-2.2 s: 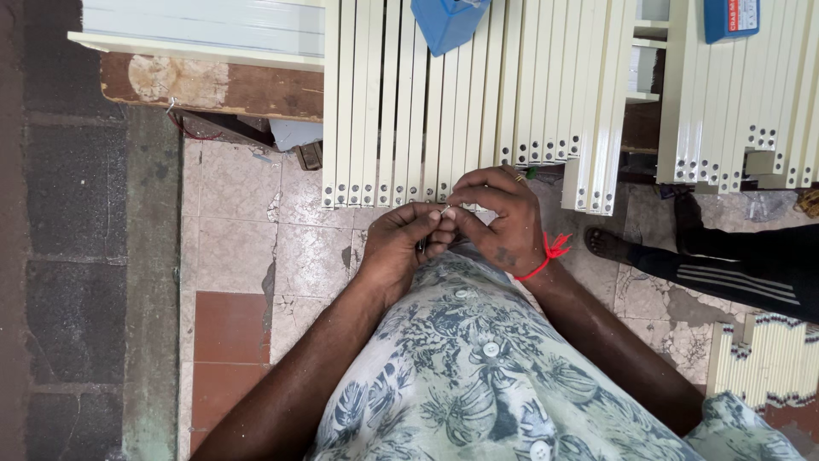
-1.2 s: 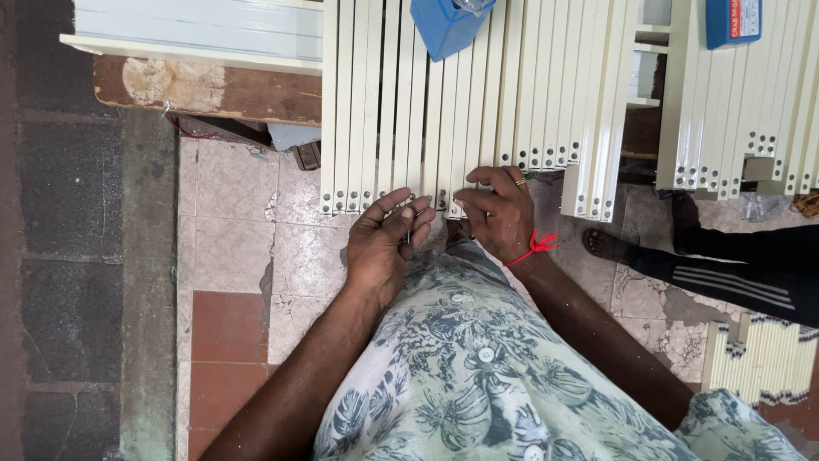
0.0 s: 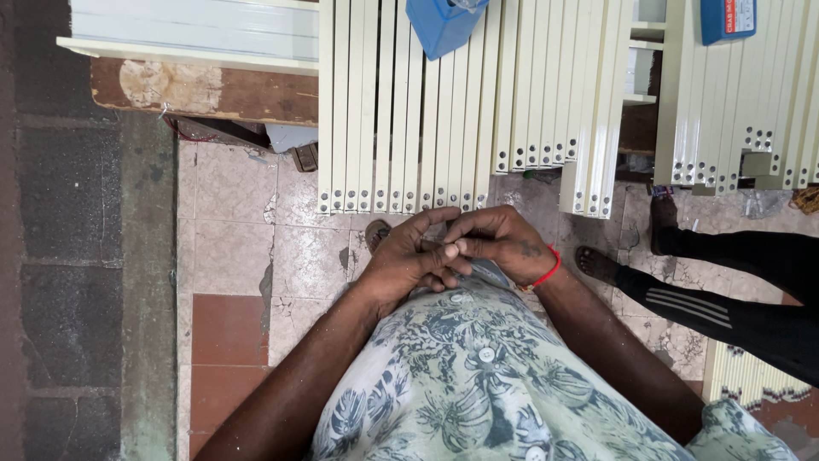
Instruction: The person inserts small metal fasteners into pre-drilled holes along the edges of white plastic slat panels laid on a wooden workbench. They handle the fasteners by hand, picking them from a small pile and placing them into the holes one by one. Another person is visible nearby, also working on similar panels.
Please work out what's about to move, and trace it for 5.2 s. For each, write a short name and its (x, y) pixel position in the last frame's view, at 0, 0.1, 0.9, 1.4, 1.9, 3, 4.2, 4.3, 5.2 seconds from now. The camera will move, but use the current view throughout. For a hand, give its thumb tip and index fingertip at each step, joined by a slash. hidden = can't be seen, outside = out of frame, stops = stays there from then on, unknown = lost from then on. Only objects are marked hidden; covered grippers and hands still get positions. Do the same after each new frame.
small bunch of metal screws: hidden hidden (405, 231) (402, 234) (417, 239) hidden (413, 226) (416, 224) (405, 214)
left hand: (456, 247)/(457, 215) (451, 238)/(453, 214) (404, 224)/(409, 201) (398, 217)/(411, 197) (401, 208)/(424, 202) (438, 219)/(444, 216) (408, 206)/(413, 204) (409, 205)/(413, 205) (445, 235)/(446, 232)
right hand: (457, 247)/(450, 242) (462, 232)/(454, 227) (465, 197)/(458, 193) (466, 196)/(463, 183) (424, 234)/(418, 224) (464, 210)/(459, 205) (461, 209)/(457, 203) (458, 208)/(456, 201) (455, 221)/(452, 213)

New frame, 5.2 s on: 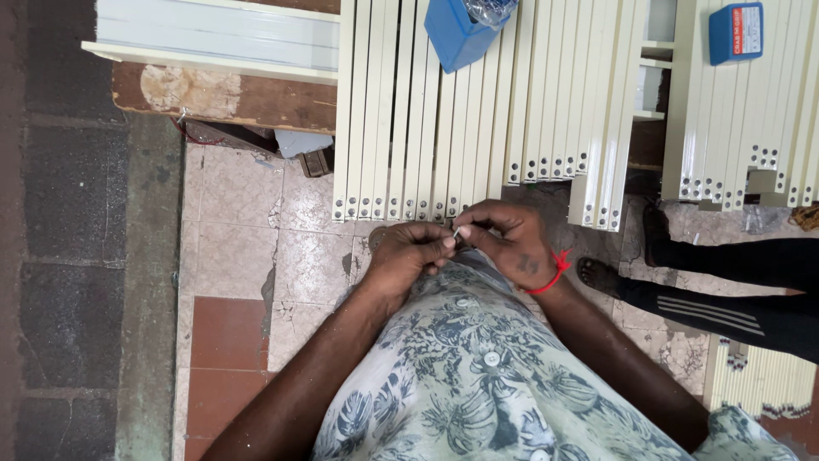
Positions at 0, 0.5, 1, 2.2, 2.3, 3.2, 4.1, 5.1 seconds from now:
blue plastic screw box: (465, 32) (465, 32) (465, 32) (465, 32) (465, 32) (465, 32) (465, 32) (452, 20)
single metal screw: (457, 233) (460, 197) hidden hidden hidden hidden hidden hidden
left hand: (453, 243)/(453, 241) (412, 213)/(417, 189) (409, 209)/(409, 187) (441, 175)/(436, 176) (448, 166)/(444, 169) (367, 192)/(369, 186) (340, 195)/(342, 186) (471, 85)/(448, 2)
right hand: (463, 230)/(460, 222) (468, 198)/(466, 191) (461, 209)/(453, 200) (464, 197)/(461, 184) (470, 187)/(470, 177) (465, 197)/(462, 193) (460, 209)/(455, 199) (476, 48)/(466, 19)

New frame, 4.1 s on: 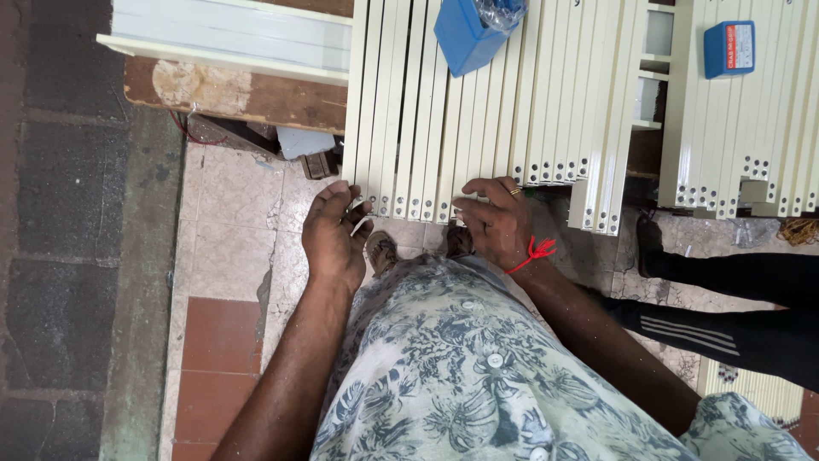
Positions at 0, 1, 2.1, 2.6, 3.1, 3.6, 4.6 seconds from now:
blue plastic screw box: (475, 33) (462, 36) (516, 82) (615, 14) (581, 42) stops
large handful of metal screws: hidden hidden hidden (646, 23) (494, 103) (419, 149) (425, 197)
left hand: (344, 195)/(345, 187) (475, 91)/(455, 11) (495, 108)/(518, 67) (593, 85)/(593, 16) (474, 75)/(504, 99) (430, 125)/(449, 135) (443, 169)/(454, 185)
right hand: (461, 213)/(457, 202) (481, 56)/(472, 28) (546, 101)/(541, 90) (637, 28)/(649, 17) (502, 115)/(490, 85) (425, 166)/(431, 133) (500, 189)/(502, 177)

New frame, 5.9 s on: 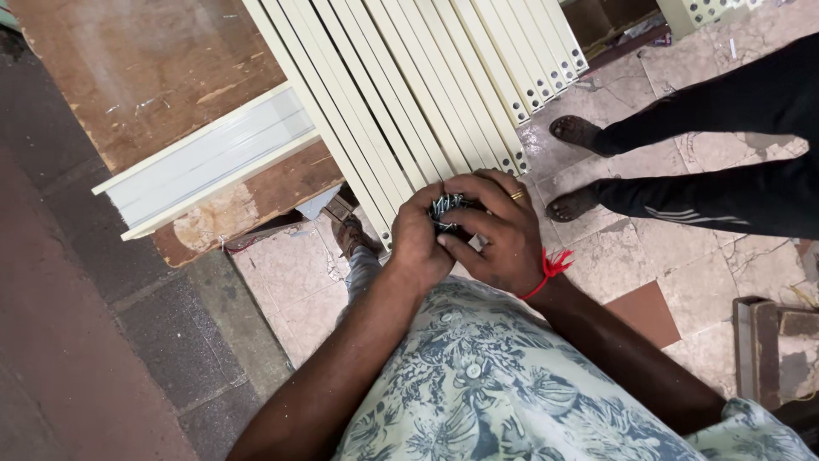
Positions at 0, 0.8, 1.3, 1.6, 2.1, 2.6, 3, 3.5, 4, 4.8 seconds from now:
large handful of metal screws: (447, 210) (436, 247) (439, 254) (424, 244) (420, 243) (436, 250) (435, 241) (436, 255) (440, 260) (428, 246)
single metal screw: hidden (468, 234) (477, 214) (476, 188) hidden hidden hidden hidden hidden hidden
single metal screw: hidden hidden hidden hidden hidden hidden (447, 222) (464, 229) (503, 207) hidden
left hand: (437, 188)/(460, 187) (460, 226)/(462, 225) (447, 222)/(456, 225) (417, 216)/(441, 220) (410, 213)/(438, 217) (426, 211)/(446, 211) (425, 210)/(441, 214) (462, 237)/(461, 240) (437, 231)/(458, 235) (419, 218)/(446, 219)
right hand: (447, 236)/(450, 217) (471, 243)/(470, 225) (492, 217)/(491, 205) (483, 188)/(478, 182) (485, 189)/(481, 169) (440, 240)/(439, 222) (459, 218)/(461, 211) (470, 236)/(463, 226) (512, 207)/(513, 198) (498, 195)/(490, 190)

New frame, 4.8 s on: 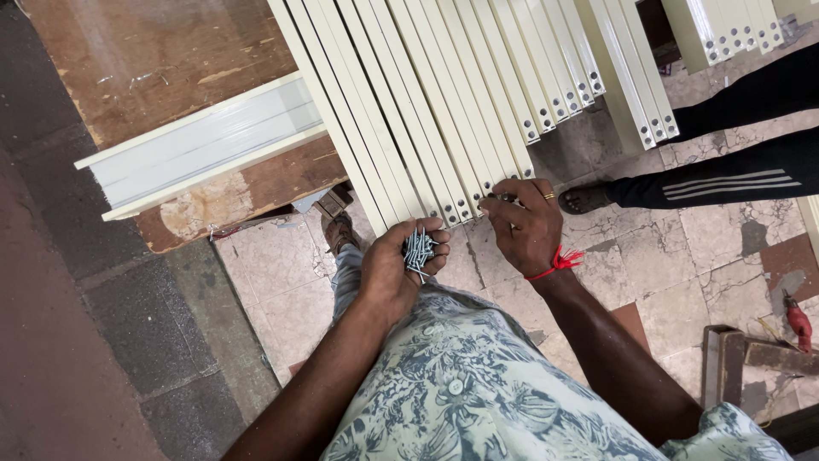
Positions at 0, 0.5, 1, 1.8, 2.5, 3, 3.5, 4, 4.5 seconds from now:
large handful of metal screws: (418, 250) (416, 249) (428, 246) (421, 235) (419, 223) (430, 250) (422, 249) stops
single metal screw: hidden hidden hidden hidden hidden (459, 228) (474, 205) hidden hidden
left hand: (411, 221)/(438, 224) (411, 221)/(437, 224) (410, 216)/(443, 217) (408, 212)/(429, 209) (406, 201)/(434, 199) (450, 234)/(452, 231) (416, 222)/(439, 226) (407, 223)/(431, 225) (398, 209)/(430, 217)
right hand: (490, 206)/(484, 201) (488, 209)/(482, 201) (461, 259)/(457, 236) (439, 252)/(434, 243) (430, 264)/(423, 257) (468, 233)/(469, 216) (479, 206)/(479, 199) (469, 199)/(462, 193) (427, 250)/(423, 218)

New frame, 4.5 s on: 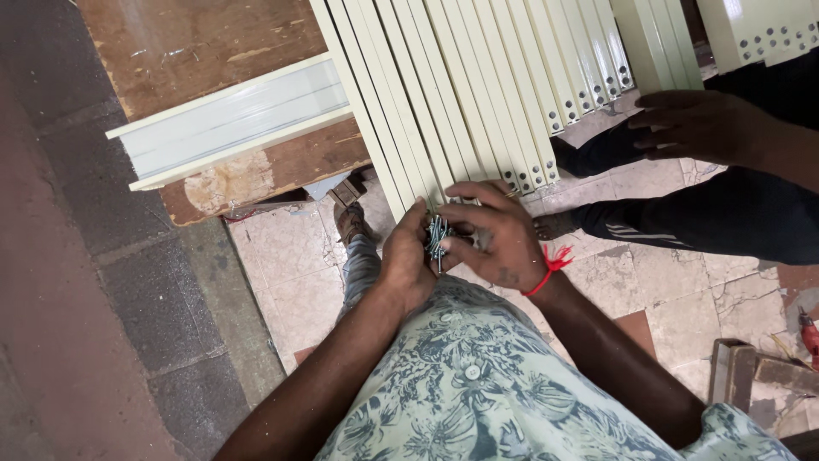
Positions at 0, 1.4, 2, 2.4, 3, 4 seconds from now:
large handful of metal screws: (436, 238) (444, 242) (451, 257) (434, 238) stops
single metal screw: hidden (456, 217) (476, 234) (484, 205) hidden hidden
left hand: (419, 201)/(450, 211) (447, 212)/(454, 213) (465, 227)/(471, 232) (423, 206)/(452, 212) stops
right hand: (446, 244)/(445, 211) (469, 227)/(469, 221) (490, 227)/(484, 219) (493, 204)/(492, 198) (487, 207)/(482, 200) (491, 213)/(484, 203)

